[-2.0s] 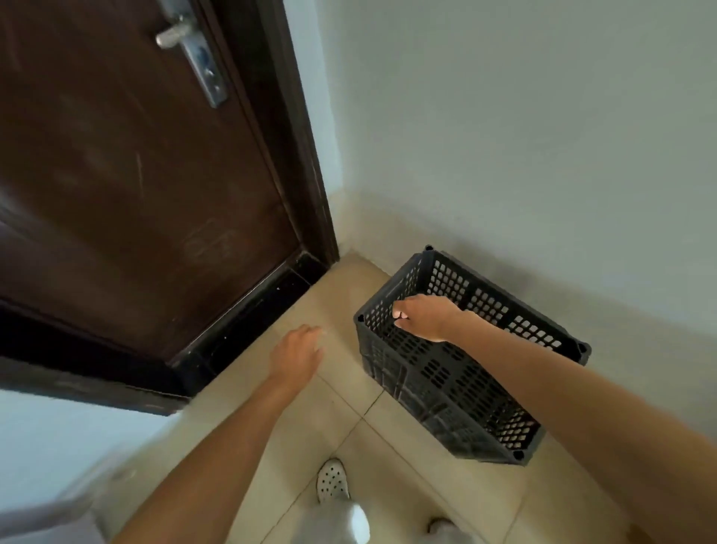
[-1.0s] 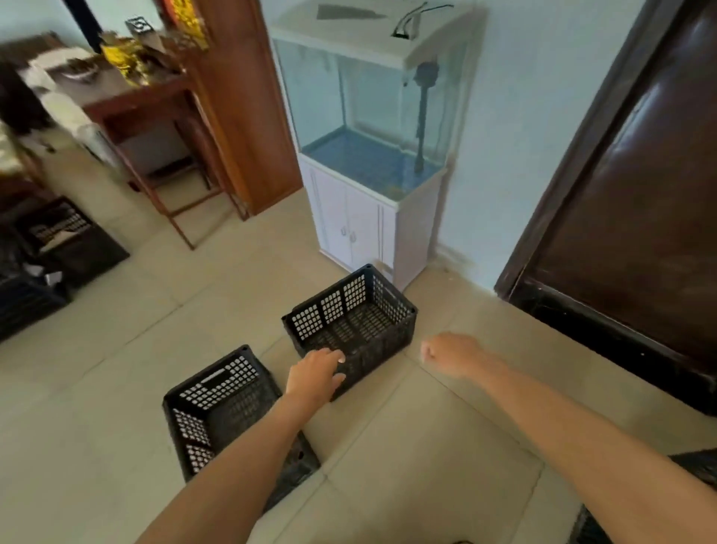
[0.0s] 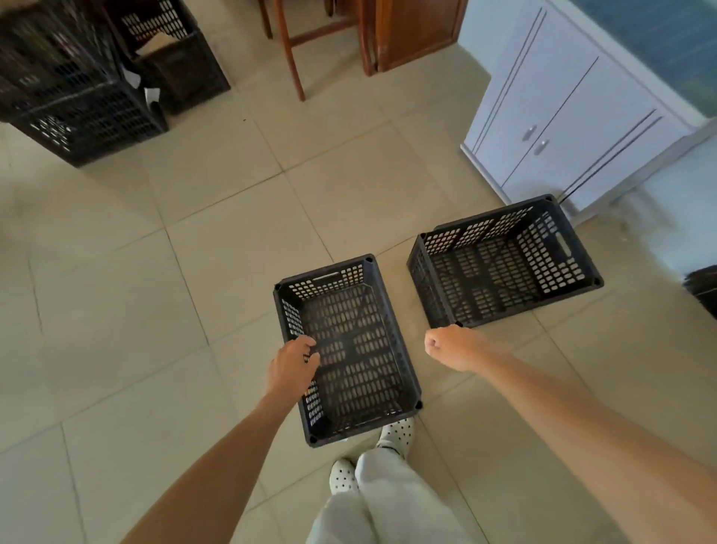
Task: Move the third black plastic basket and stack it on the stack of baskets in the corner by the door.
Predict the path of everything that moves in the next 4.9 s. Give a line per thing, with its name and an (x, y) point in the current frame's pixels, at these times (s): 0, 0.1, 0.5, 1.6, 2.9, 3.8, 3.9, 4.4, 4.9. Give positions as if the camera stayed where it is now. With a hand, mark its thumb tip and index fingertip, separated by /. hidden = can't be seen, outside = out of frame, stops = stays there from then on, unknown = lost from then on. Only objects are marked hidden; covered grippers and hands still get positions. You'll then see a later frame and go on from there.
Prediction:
black plastic basket with white label: (347, 350) (347, 350) (344, 348) (383, 367) outside outside outside outside outside
left hand: (315, 351)/(314, 342) (313, 347)/(309, 339) (309, 364)/(295, 346) (307, 320)/(296, 307) outside outside outside outside outside
right hand: (428, 340)/(430, 347) (419, 334)/(421, 339) (395, 340)/(401, 328) (453, 337)/(468, 333) outside outside outside outside outside

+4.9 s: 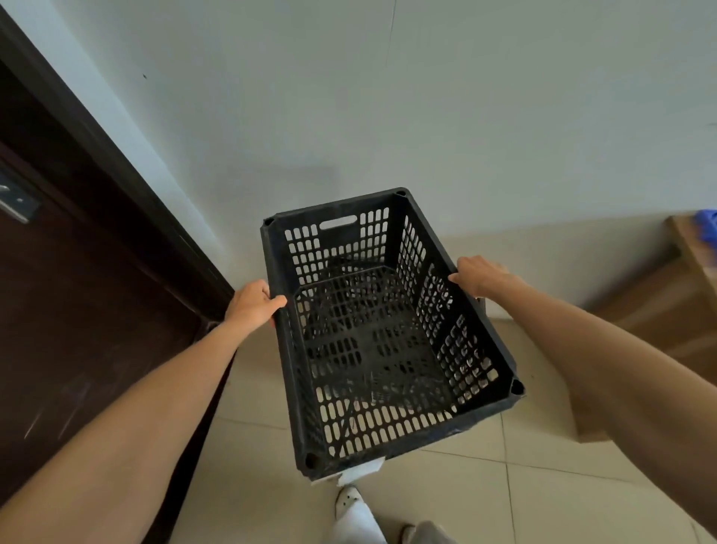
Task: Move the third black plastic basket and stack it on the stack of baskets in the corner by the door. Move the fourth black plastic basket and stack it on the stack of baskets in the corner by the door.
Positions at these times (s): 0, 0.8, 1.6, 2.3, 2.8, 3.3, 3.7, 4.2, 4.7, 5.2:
black plastic basket with white label: (379, 334) (393, 287) (419, 280) (415, 288) (411, 288) (405, 283) (402, 284) (405, 280) (403, 275) (403, 274)
left hand: (285, 300)/(274, 303) (318, 290)/(311, 291) (382, 306)/(365, 303) (386, 317)/(373, 319) (390, 312)/(360, 323) (422, 325)/(388, 327) (423, 325)/(386, 319) (428, 326)/(401, 317) (427, 326)/(390, 319) (429, 324)/(409, 317)
right hand: (449, 274)/(464, 277) (428, 210)/(430, 200) (435, 195)/(432, 190) (427, 195)/(422, 193) (433, 202)/(419, 191) (470, 350)/(449, 325) (476, 338)/(456, 322) (478, 337)/(464, 324) (476, 331)/(464, 320) (470, 335)/(459, 312)

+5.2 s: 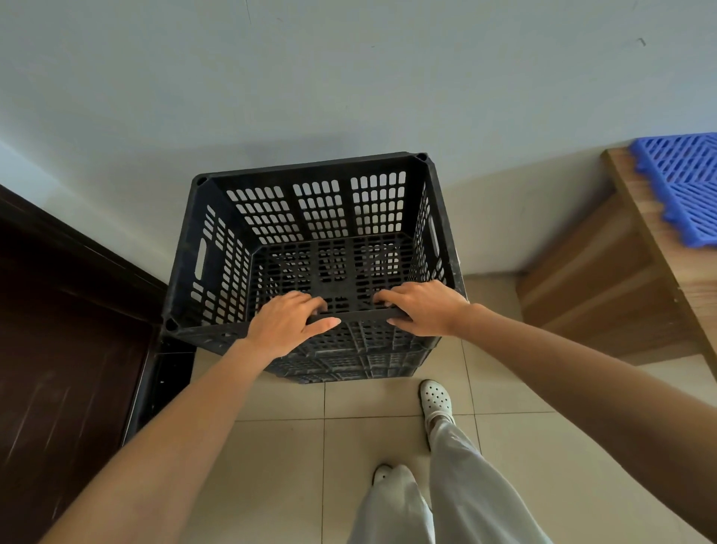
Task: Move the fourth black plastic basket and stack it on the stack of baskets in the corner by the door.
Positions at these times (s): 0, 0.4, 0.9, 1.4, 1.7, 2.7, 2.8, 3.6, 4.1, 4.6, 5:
left hand: (337, 317)/(324, 308) (325, 315)/(319, 295) (195, 278)/(163, 249) (212, 212)/(191, 190) (211, 213)/(189, 191) (362, 164)/(376, 129) (379, 164)/(392, 128) (398, 178)/(407, 155) (379, 197)/(399, 158) (432, 258)/(461, 241) (559, 496)/(593, 502)
right hand: (386, 320)/(374, 296) (372, 325)/(364, 295) (225, 249)/(193, 223) (212, 215)/(179, 183) (220, 221)/(184, 185) (420, 174)/(450, 149) (421, 174)/(454, 151) (423, 179)/(434, 153) (406, 206)/(425, 170) (448, 311)/(470, 293) outside

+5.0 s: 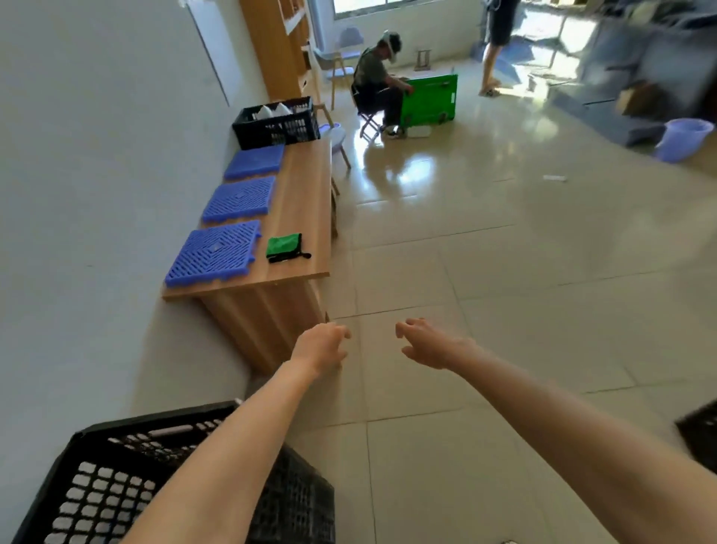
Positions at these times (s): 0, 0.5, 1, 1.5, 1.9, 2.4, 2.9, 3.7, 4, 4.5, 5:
black plastic basket: (701, 435) (701, 435) (701, 435) (701, 435) (701, 435) (701, 435) (701, 435) (701, 435) outside outside outside
left hand: (347, 350)/(349, 335) (605, 314)/(608, 305) outside outside outside outside outside outside outside outside outside
right hand: (405, 345)/(399, 333) (700, 345)/(692, 334) outside outside outside outside outside outside outside outside outside

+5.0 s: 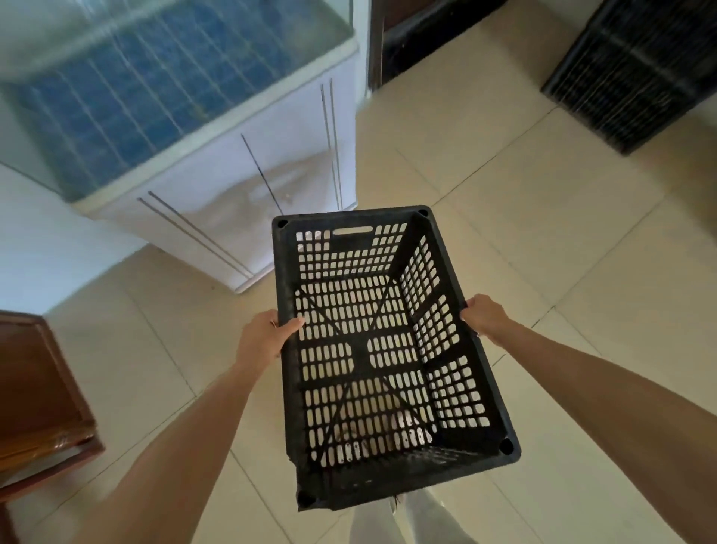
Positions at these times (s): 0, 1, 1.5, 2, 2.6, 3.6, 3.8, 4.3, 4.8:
black plastic basket: (381, 353) (713, 197) outside outside outside outside outside outside outside
left hand: (304, 317)/(297, 327) outside outside outside outside outside outside outside outside
right hand: (465, 314)/(467, 314) outside outside outside outside outside outside outside outside

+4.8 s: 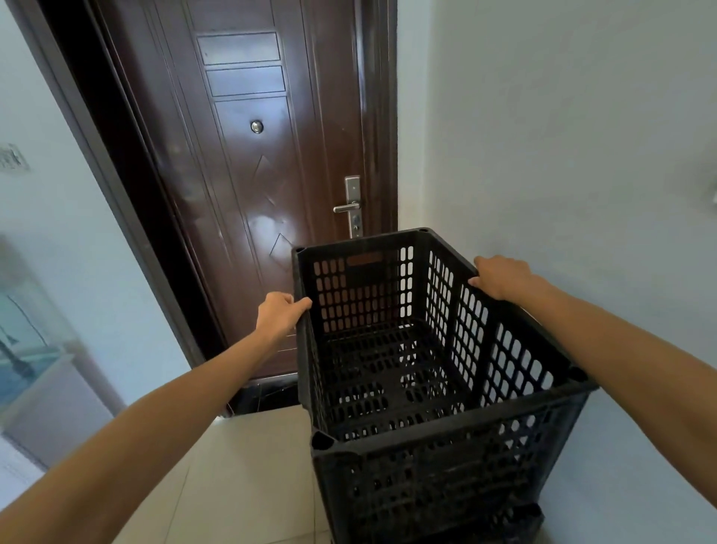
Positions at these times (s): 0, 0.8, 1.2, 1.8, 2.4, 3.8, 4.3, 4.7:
black plastic basket: (426, 381) (427, 395) (408, 389) (352, 375) (340, 371) (356, 366) stops
left hand: (309, 302)/(301, 317) (312, 304)/(296, 323) (329, 321)/(279, 312) (331, 428)/(319, 418) (317, 426)/(319, 408) (343, 372)/(375, 384) (297, 311)/(322, 288) (333, 252)/(345, 230)
right hand: (470, 276)/(482, 267) (473, 283)/(489, 276) (433, 318)/(438, 282) (354, 423)/(381, 448) (321, 455)/(378, 452) (367, 401)/(388, 400) (339, 343)/(348, 294) (350, 272)/(357, 233)

